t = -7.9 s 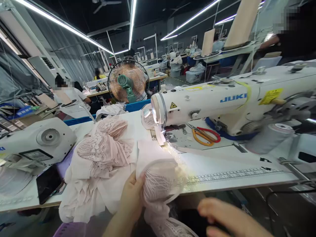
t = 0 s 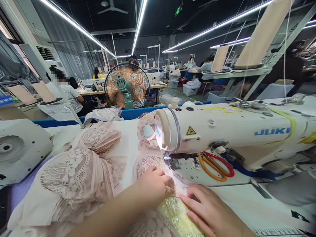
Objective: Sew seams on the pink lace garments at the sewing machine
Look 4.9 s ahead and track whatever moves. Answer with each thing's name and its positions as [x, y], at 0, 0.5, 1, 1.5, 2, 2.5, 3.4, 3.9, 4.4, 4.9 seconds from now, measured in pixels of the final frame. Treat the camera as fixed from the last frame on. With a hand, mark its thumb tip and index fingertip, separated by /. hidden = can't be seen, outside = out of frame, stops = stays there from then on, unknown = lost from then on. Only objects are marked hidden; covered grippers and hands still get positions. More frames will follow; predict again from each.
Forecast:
pink lace bra garment: [148, 194] [148, 193] [148, 190] [147, 189] [148, 189] [154, 188] [157, 185] [158, 185] [154, 181] [152, 175]
left hand: [165, 197]/[172, 194] [168, 188]/[170, 184] [161, 175]/[166, 171] [159, 169]/[164, 165] [170, 186]/[165, 186] [157, 167]/[153, 167] [154, 184]/[161, 168] [158, 178]/[162, 168] [154, 165]/[158, 163] [151, 155]/[154, 152]
right hand: [188, 209]/[181, 204] [177, 192]/[172, 183] [172, 185]/[169, 171] [173, 188]/[169, 173] [195, 211]/[186, 206] [185, 220]/[179, 195] [182, 197]/[171, 186] [179, 190]/[168, 185] [179, 184]/[169, 176] [180, 186]/[173, 186]

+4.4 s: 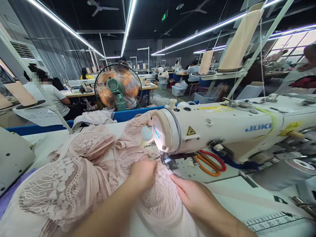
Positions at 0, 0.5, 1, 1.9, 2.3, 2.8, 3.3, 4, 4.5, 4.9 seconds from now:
pink lace bra garment: [154, 184] [151, 178] [156, 176] [152, 173] [152, 170] [155, 170] [149, 160] [146, 153] [143, 147] [142, 142]
left hand: [153, 168]/[156, 165] [149, 158]/[151, 154] [159, 205]/[156, 174] [141, 169]/[147, 151] [139, 160]/[142, 149] [152, 163]/[157, 158] [169, 204]/[171, 193] [159, 190]/[169, 180] [155, 174]/[164, 171] [152, 167]/[159, 164]
right hand: [179, 186]/[168, 178] [180, 187]/[173, 188] [182, 188]/[173, 185] [187, 199]/[166, 171] [189, 201]/[169, 175] [184, 203]/[174, 192] [197, 214]/[183, 206] [191, 198]/[174, 183] [189, 201]/[167, 171] [190, 200]/[170, 177]

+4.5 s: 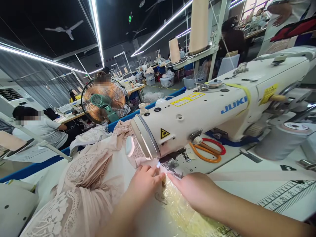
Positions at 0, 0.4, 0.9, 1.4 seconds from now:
pink lace bra garment: [138, 157] [137, 151] [131, 151] [148, 165]
left hand: [156, 182]/[165, 175] [151, 174]/[159, 169] [140, 159]/[141, 154] [91, 181]/[89, 176]
right hand: [197, 200]/[169, 173] [197, 199]/[173, 179] [190, 192]/[173, 183] [186, 191]/[175, 188]

